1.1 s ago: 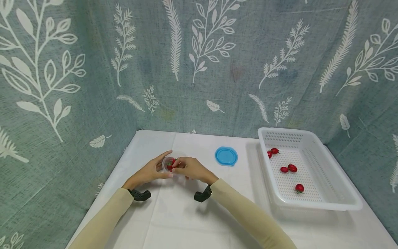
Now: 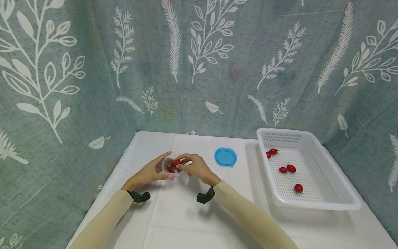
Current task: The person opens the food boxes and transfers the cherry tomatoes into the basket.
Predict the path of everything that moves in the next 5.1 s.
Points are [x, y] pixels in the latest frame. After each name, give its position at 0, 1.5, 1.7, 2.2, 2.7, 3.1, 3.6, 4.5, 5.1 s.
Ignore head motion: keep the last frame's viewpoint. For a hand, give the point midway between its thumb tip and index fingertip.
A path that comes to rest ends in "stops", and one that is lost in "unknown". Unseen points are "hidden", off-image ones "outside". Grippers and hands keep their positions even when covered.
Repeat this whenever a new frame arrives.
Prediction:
small cherry tomato: [177, 163] [210, 148] [215, 146] [231, 144] [250, 142] [263, 143] [276, 145] [287, 154] [282, 160]
right hand: [169, 163] [200, 149] [205, 147] [221, 145] [240, 143] [253, 143] [267, 145] [278, 155] [273, 147]

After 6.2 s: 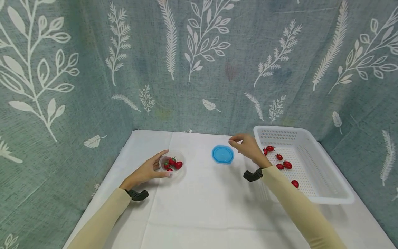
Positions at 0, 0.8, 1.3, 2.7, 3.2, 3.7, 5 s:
large oval cherry tomato: [178, 165] [178, 165] [178, 165] [173, 165] [173, 165] [174, 164] [196, 151]
right hand: [221, 141] [189, 152] [176, 160] [164, 169] [163, 170] [166, 166] [187, 153]

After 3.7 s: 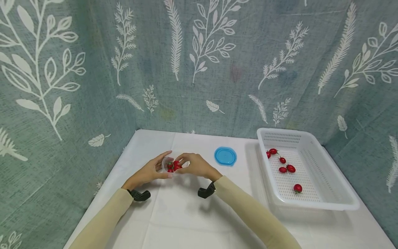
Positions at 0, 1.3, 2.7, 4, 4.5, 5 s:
large oval cherry tomato: [177, 165] [200, 152] [239, 146] [279, 149] [280, 154] [279, 157]
right hand: [168, 167] [190, 154] [229, 148] [270, 149] [271, 155] [271, 158]

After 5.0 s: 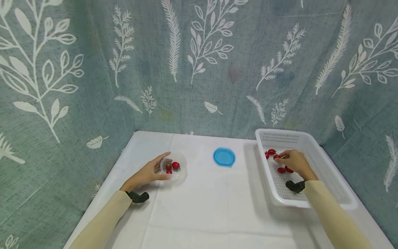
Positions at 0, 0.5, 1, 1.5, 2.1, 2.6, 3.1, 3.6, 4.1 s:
large oval cherry tomato: [277, 158] [274, 166] stops
right hand: [269, 159] [268, 152] [244, 143] [216, 144] [185, 157] [169, 167] [161, 173] stops

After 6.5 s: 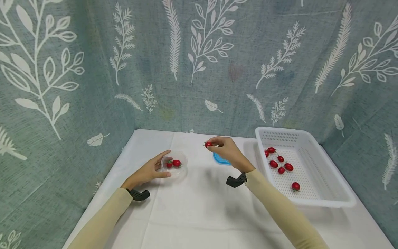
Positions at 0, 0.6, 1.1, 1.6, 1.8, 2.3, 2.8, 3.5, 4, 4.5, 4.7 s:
small cherry tomato: [208, 145] [229, 144] [249, 144] [265, 146] [272, 147] [282, 150] [276, 159] stops
right hand: [199, 146] [219, 145] [239, 145] [256, 146] [262, 147] [273, 151] [275, 153] [259, 144] [234, 142] [204, 144] [192, 148]

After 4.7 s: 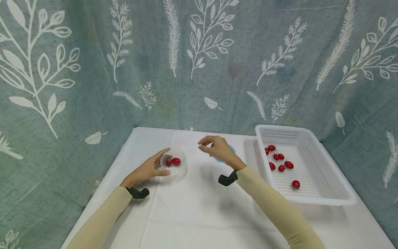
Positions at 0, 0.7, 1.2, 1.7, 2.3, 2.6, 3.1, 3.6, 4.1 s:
plump cherry tomato: [176, 161] [176, 161] [175, 161] [170, 162] [170, 164] stops
right hand: [191, 146] [172, 159] [165, 164] [164, 165] [164, 163] [164, 164] stops

